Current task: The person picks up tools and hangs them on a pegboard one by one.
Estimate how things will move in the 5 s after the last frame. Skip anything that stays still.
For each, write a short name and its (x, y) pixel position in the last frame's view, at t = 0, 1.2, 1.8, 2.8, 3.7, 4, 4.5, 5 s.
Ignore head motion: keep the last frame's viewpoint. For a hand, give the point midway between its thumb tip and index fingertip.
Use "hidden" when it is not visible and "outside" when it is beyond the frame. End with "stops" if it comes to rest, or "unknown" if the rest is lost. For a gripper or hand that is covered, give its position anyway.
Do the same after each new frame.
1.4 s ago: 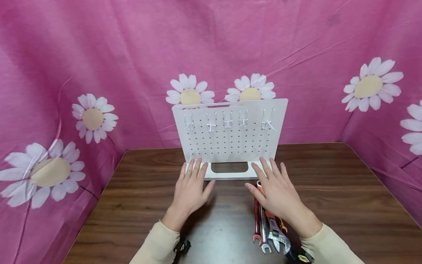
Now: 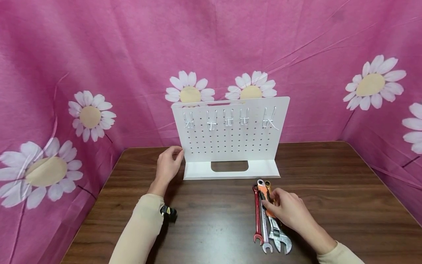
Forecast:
orange and black adjustable wrench: (272, 216) (274, 211) (271, 208) (245, 189) (220, 171) (212, 166) (202, 158) (194, 155)
right hand: (271, 204) (273, 199) (269, 196) (245, 178) (220, 165) (213, 159) (203, 153) (193, 149)

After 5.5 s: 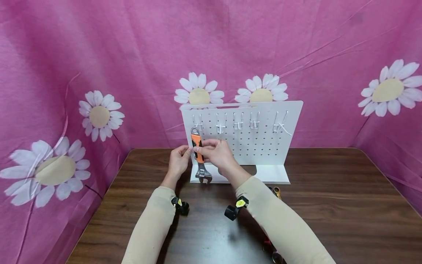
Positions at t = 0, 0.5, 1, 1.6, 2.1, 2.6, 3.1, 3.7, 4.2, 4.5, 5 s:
orange and black adjustable wrench: (199, 157) (200, 152) (202, 146) stops
right hand: (199, 147) (200, 142) (203, 141) (214, 143) (224, 150) (241, 159) (255, 168) (270, 185) (275, 202) (279, 212) (278, 219)

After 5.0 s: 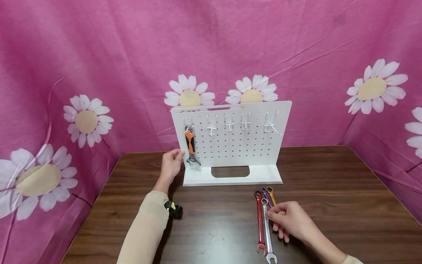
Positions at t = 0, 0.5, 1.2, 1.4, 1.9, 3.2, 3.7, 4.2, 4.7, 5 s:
silver combination wrench: (268, 231) (266, 231) (268, 229) (267, 228) (270, 223) (262, 200) (253, 191) (245, 186) (238, 181) (234, 177)
right hand: (271, 219) (270, 222) (270, 220) (269, 220) (271, 215) (263, 191) (254, 182) (247, 178) (240, 173) (235, 169)

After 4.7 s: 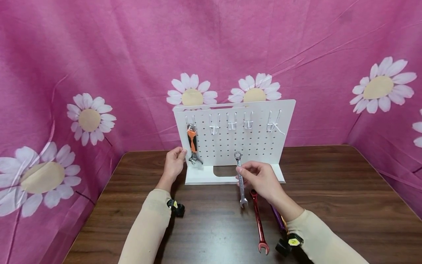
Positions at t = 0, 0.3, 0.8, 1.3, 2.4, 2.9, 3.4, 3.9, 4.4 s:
silver combination wrench: (241, 180) (236, 176) (229, 170) (222, 163) (217, 158) (216, 152) (216, 145) stops
right hand: (243, 172) (238, 168) (230, 162) (222, 155) (218, 150) (218, 143) (220, 142) (228, 148) (238, 154)

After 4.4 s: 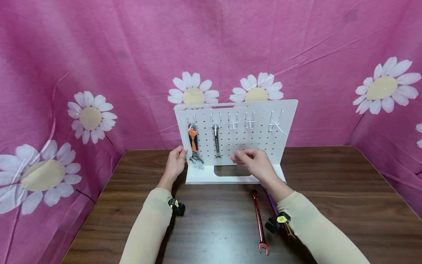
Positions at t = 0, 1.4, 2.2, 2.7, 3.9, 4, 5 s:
right hand: (240, 154) (262, 181) (261, 201) (260, 212) (262, 218) (263, 219) (260, 215)

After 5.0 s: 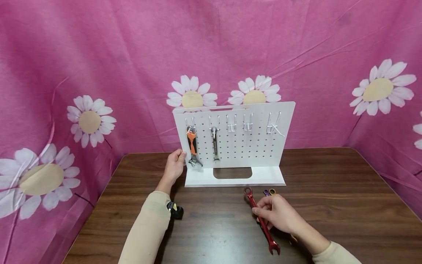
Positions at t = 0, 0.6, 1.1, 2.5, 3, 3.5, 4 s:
red combination wrench: (261, 220) (260, 209) (259, 199) (248, 172) (241, 164) (238, 159) (237, 158)
right hand: (259, 217) (260, 205) (259, 195) (250, 168) (243, 160) (240, 154) (240, 152)

